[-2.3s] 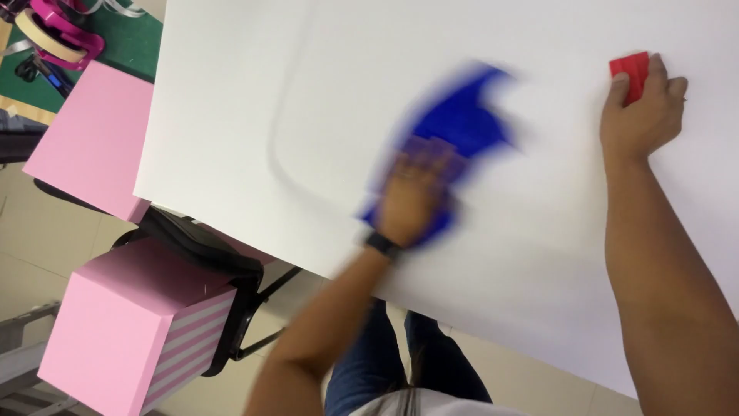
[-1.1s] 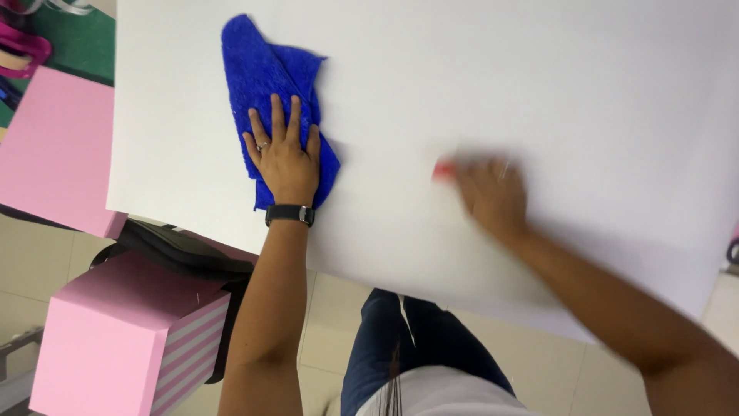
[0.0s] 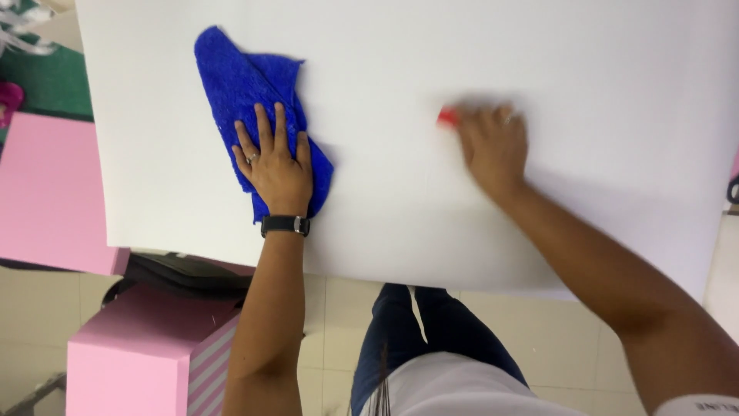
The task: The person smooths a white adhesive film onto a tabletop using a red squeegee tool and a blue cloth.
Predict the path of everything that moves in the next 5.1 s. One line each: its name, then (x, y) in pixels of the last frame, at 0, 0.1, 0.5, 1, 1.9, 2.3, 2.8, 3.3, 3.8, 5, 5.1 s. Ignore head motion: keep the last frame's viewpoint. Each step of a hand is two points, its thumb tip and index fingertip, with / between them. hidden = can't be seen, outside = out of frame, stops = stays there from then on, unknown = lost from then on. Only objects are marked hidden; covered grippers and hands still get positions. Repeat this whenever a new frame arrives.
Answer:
blue cloth: (263, 116) (259, 113) (265, 108) (231, 139) (229, 134) (522, 81) outside outside outside outside outside
red squeegee: (451, 118) (432, 171) (441, 165) (468, 167) (515, 171) (618, 170) (643, 138) outside outside (603, 116) (594, 71)
left hand: (298, 133)/(275, 102) (297, 133)/(275, 102) (314, 134)/(294, 104) (264, 154)/(241, 127) (255, 157)/(236, 126) (512, 126)/(542, 87) outside outside outside (440, 3)/outside (438, 4)/outside
right hand: (452, 135)/(452, 118) (442, 181)/(439, 169) (456, 173)/(451, 162) unknown

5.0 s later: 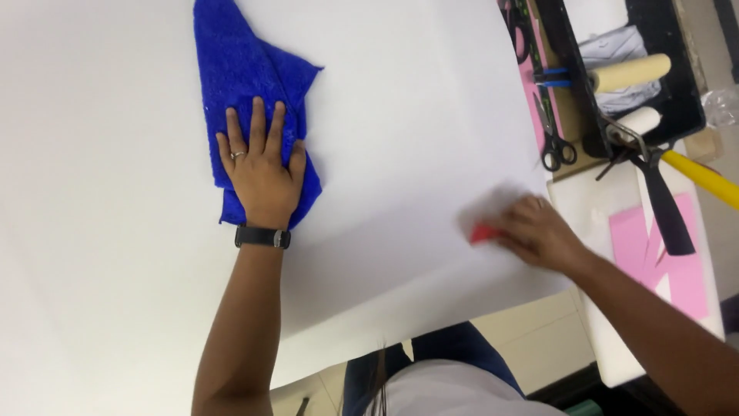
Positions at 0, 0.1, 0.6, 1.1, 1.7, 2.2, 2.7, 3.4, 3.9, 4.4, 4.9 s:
blue cloth: (257, 110) (260, 115) (269, 139) (168, 191) (138, 197) (154, 201) (174, 207) (153, 199) (91, 184) (118, 42) (83, 64)
red squeegee: (485, 233) (471, 189) (451, 82) (422, 10) (390, 145) (373, 131) (339, 40) outside outside (169, 9) outside
left hand: (298, 146)/(281, 105) (298, 145)/(281, 105) (306, 176)/(292, 138) (218, 211)/(189, 179) (187, 210)/(154, 179) (199, 212)/(171, 183) (217, 220)/(189, 191) (204, 232)/(178, 198) (134, 205)/(100, 170) (167, 66)/(146, 24) (118, 87)/(103, 58)
right hand: (493, 235)/(483, 221) (481, 201)/(472, 182) (461, 97)/(455, 77) (434, 22)/outside (401, 129)/(403, 123) (390, 133)/(385, 126) (353, 57)/(351, 44) (296, 12)/outside outside (176, 15)/outside outside

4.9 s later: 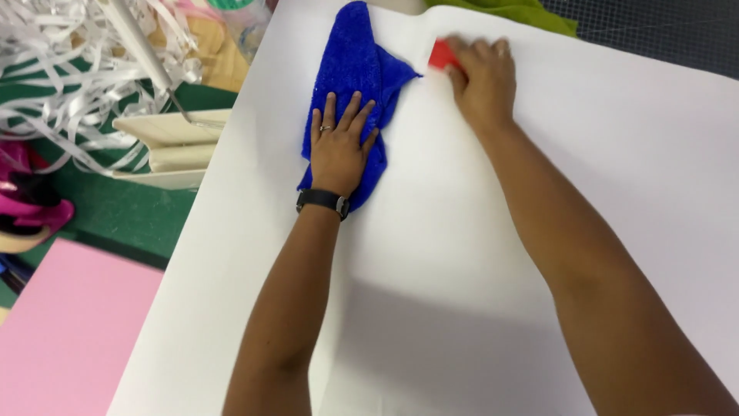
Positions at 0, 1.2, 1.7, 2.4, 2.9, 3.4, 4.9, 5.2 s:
blue cloth: (352, 102) (348, 157) (346, 188) (344, 238) (358, 279) (339, 296) (418, 334) (414, 335)
red squeegee: (445, 55) (380, 218) (314, 415) outside outside outside (549, 384) (542, 401)
left hand: (375, 130)/(371, 100) (372, 140)/(365, 129) unknown
right hand: (452, 66)/(450, 36) (384, 249)/(396, 237) (341, 407)/(340, 395) outside outside outside (567, 402)/(550, 379) outside/(536, 408)

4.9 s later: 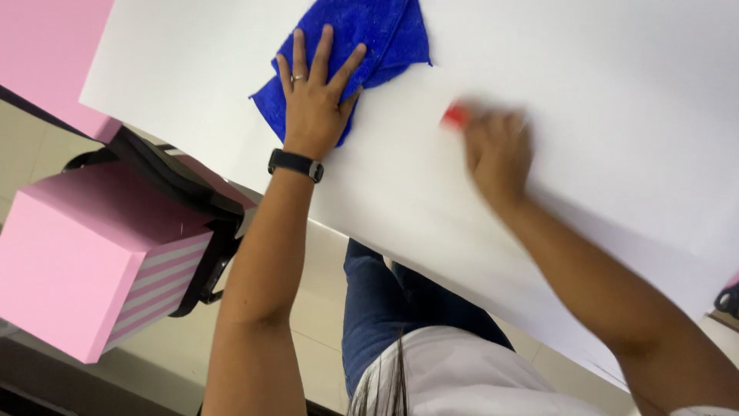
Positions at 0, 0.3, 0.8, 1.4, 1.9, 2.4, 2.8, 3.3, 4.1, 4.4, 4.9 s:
blue cloth: (346, 49) (342, 50) (347, 51) (356, 40) outside outside outside outside outside outside outside
red squeegee: (456, 117) (445, 132) (470, 217) (477, 240) (646, 136) outside outside (461, 49) outside (539, 13) (471, 158)
left hand: (357, 83)/(361, 45) (356, 83)/(359, 45) (355, 83)/(360, 45) (356, 80)/(359, 41) (462, 11)/outside outside outside outside outside outside outside
right hand: (467, 134)/(458, 115) (457, 153)/(439, 140) (483, 203)/(468, 206) (496, 215)/(476, 219) (647, 141)/(674, 119) (514, 2)/outside outside (473, 73)/(468, 49) (542, 27)/(547, 10) (537, 36)/(538, 16) (501, 156)/(482, 145)

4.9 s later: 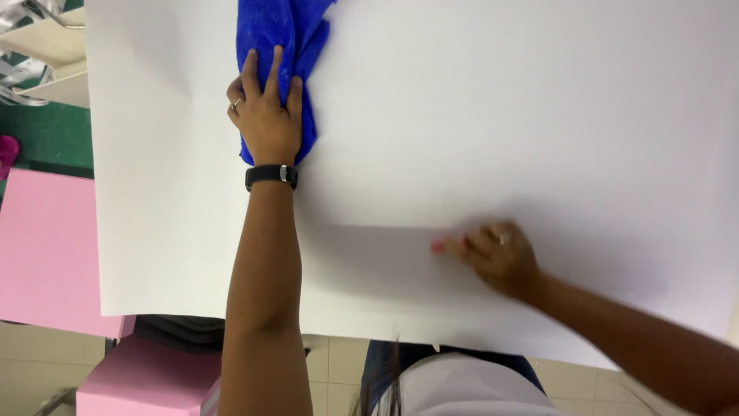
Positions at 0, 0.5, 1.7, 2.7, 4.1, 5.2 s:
blue cloth: (279, 58) (277, 70) (485, 277) (329, 96) (262, 62) (264, 69)
red squeegee: (442, 246) (454, 184) (589, 158) outside outside outside
left hand: (293, 85)/(275, 54) (291, 84)/(272, 52) (448, 279)/(476, 264) (354, 143)/(332, 118) (292, 93)/(265, 86) (291, 91)/(263, 81)
right hand: (468, 236)/(447, 230) (479, 197)/(456, 188) (587, 175)/(599, 156) outside outside outside

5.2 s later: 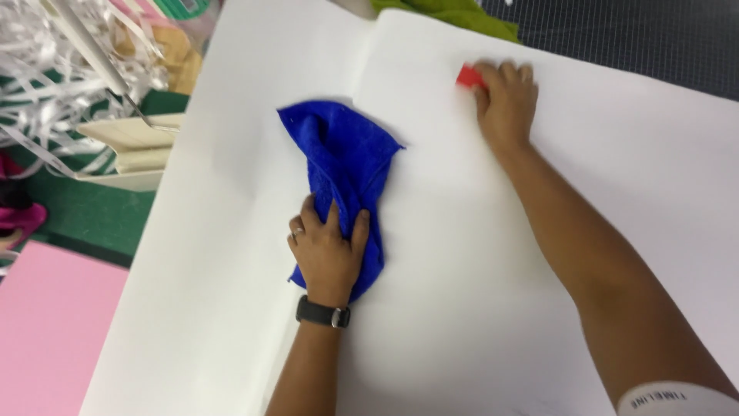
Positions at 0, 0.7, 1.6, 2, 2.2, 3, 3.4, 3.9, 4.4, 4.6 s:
blue cloth: (342, 191) (340, 188) (317, 206) (290, 218) (276, 216) (273, 212) (278, 217) (273, 217) (277, 215) (303, 199)
red squeegee: (470, 77) (401, 70) (366, 95) (345, 117) (361, 81) (359, 195) (389, 152) (386, 186) (309, 369) (402, 252)
left hand: (365, 216)/(337, 200) (365, 217)/(337, 194) (326, 238)/(304, 228) (287, 254)/(276, 229) (275, 254)/(263, 229) (276, 251)/(264, 230) (280, 251)/(268, 231) (276, 251)/(264, 229) (276, 250)/(263, 221) (318, 251)/(309, 232)
right hand: (476, 94)/(474, 75) (409, 73)/(404, 55) (373, 98)/(368, 82) (356, 115)/(350, 104) (372, 97)/(368, 81) (372, 192)/(368, 182) (401, 162)/(399, 147) (397, 194)/(393, 183) (329, 332)/(327, 338) (405, 270)/(419, 260)

